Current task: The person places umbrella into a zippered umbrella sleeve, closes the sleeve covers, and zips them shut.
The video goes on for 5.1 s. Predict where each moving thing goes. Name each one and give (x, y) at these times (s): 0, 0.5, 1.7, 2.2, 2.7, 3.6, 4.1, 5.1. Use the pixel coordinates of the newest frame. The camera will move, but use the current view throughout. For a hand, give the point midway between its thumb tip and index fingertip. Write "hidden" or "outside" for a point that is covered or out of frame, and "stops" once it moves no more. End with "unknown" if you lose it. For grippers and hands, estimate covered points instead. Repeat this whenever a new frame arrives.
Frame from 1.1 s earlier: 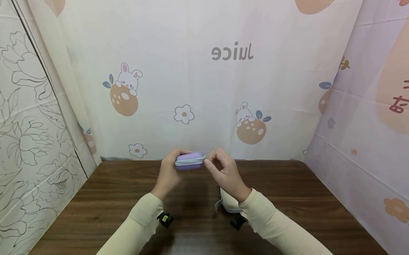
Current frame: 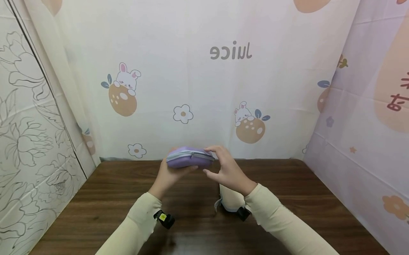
purple zippered umbrella case: (190, 158) (192, 159) (196, 157) (196, 157) (195, 155) (202, 154) stops
left hand: (197, 159) (201, 160) (189, 159) (188, 158) (188, 156) stops
right hand: (210, 161) (211, 162) (219, 156) (218, 157) (212, 157) (189, 162) (190, 161) (198, 162)

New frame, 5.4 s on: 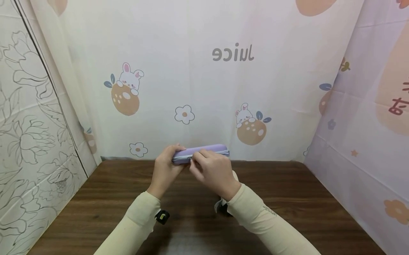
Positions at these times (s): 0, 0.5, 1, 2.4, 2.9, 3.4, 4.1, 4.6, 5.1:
purple zippered umbrella case: (201, 154) (199, 154) (196, 154) (194, 156) (192, 156) (190, 154) stops
left hand: (192, 156) (190, 156) (189, 156) (189, 158) (185, 158) (183, 155) stops
right hand: (201, 163) (206, 162) (213, 161) (217, 161) (220, 159) (221, 158) (223, 158) (225, 156) (226, 154)

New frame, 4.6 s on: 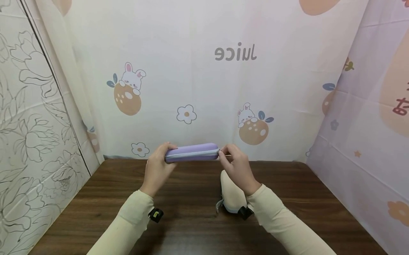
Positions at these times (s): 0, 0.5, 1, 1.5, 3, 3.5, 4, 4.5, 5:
purple zippered umbrella case: (192, 153) (194, 152) (193, 150) (192, 152) (203, 159) (206, 161) (203, 159) (201, 157) (200, 155)
left hand: (183, 155) (185, 154) (183, 154) (183, 154) (200, 159) (206, 161) (204, 159) (203, 158) (201, 156)
right hand: (226, 155) (228, 154) (229, 151) (225, 152) (214, 162) (210, 163) (209, 163) (208, 167) (209, 167)

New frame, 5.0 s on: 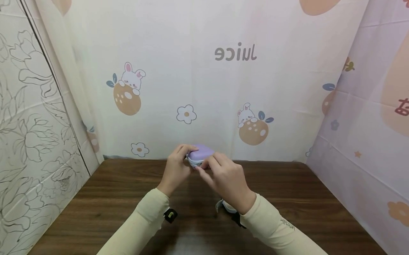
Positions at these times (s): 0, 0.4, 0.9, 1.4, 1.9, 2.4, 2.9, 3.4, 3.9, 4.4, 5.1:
purple zippered umbrella case: (200, 157) (198, 156) (196, 156) (196, 155) (195, 154) (195, 155) (194, 156) (196, 159) (200, 162) (201, 162) (199, 166)
right hand: (209, 169) (212, 168) (216, 166) (218, 166) (221, 163) (221, 161) (225, 159) (226, 152) (213, 158) stops

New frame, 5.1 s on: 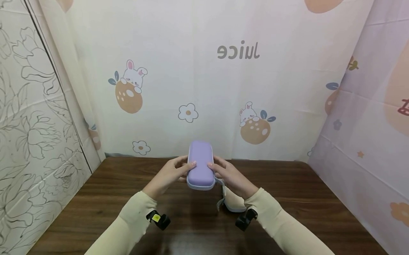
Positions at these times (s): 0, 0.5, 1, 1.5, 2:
purple zippered umbrella case: (201, 165) (197, 174) (195, 184) (194, 188) (194, 189)
left hand: (200, 160) (197, 170) (195, 182) (194, 187) (194, 187)
right hand: (216, 159) (211, 171) (206, 183) (205, 189) (206, 190)

